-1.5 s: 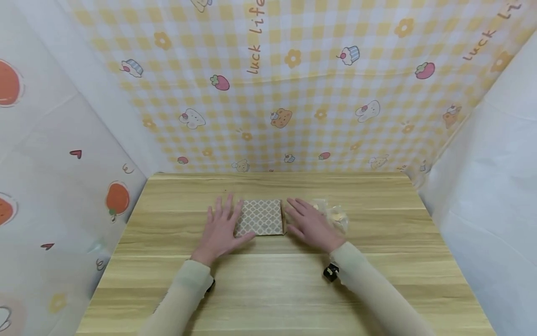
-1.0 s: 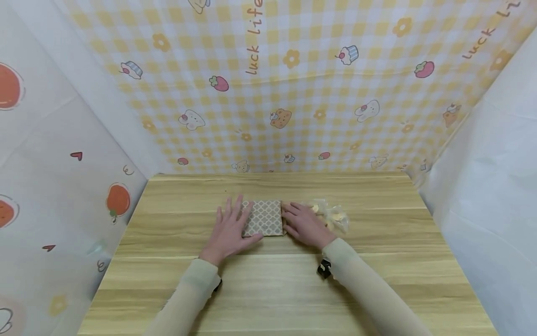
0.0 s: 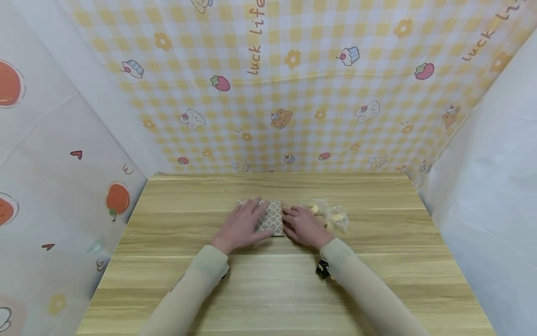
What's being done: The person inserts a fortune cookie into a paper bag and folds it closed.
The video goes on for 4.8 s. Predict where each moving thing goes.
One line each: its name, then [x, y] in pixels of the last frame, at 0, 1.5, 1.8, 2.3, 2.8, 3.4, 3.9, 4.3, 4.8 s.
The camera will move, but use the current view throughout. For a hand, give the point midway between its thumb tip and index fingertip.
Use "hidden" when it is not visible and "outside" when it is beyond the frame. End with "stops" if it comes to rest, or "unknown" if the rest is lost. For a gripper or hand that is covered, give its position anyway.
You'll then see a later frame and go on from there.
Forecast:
left hand: [267, 217] [277, 232] [277, 231] [276, 229] [273, 223] [268, 223] stops
right hand: [278, 223] [280, 230] [279, 228] [282, 228] [282, 227] [282, 227] [289, 225] [322, 214] [324, 226]

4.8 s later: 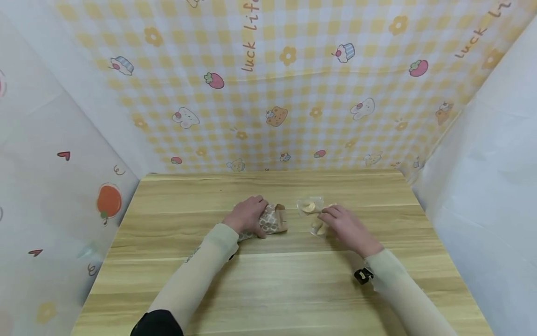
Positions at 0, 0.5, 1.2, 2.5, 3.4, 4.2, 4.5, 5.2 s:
wrapped fortune cookie: [320, 227] [320, 230] [308, 223] [280, 222] [280, 219] hidden hidden hidden
right hand: [321, 224] [322, 229] [310, 224] [278, 220] [277, 223] [273, 223] stops

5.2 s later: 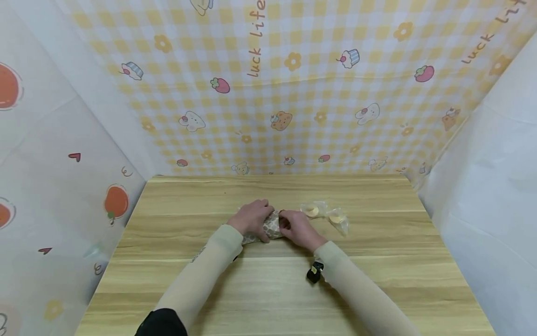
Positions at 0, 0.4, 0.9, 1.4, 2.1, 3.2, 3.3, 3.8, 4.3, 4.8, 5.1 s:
right hand: [274, 226] [274, 229] [271, 230] [273, 232] [272, 232] [272, 232] [273, 232] [293, 216] [311, 211] stops

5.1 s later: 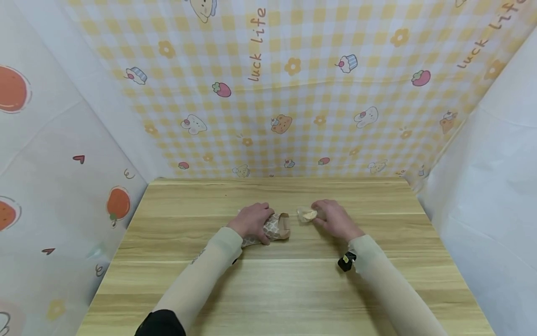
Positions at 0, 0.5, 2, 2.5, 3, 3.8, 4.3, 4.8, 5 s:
wrapped fortune cookie: [309, 216] [296, 222] [283, 222] hidden hidden hidden hidden hidden hidden
right hand: [310, 215] [297, 221] [282, 228] [278, 228] [277, 230] [272, 232] stops

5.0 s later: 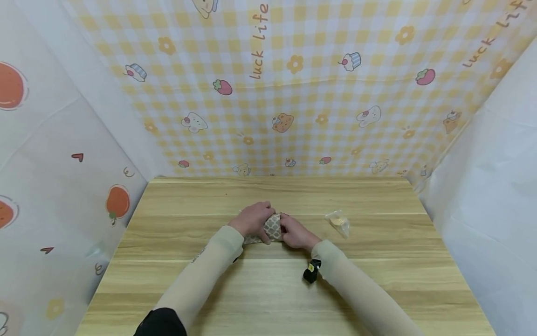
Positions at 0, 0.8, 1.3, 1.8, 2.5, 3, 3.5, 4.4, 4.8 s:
right hand: [275, 235] [272, 231] [273, 231] [271, 230] [273, 233] [294, 220] [323, 212] [341, 218] [339, 219]

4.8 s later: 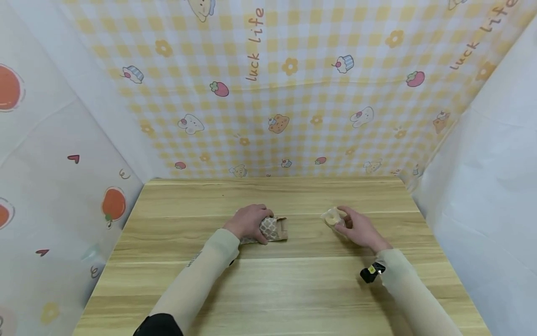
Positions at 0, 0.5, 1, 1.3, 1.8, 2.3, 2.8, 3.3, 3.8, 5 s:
wrapped fortune cookie: [332, 218] [332, 218] [326, 215] [314, 216] [288, 226] [283, 226] [280, 223] [280, 222] hidden hidden
right hand: [335, 218] [334, 220] [327, 219] [314, 217] [293, 231] [285, 231] [280, 229] [278, 231] [275, 233] [271, 234]

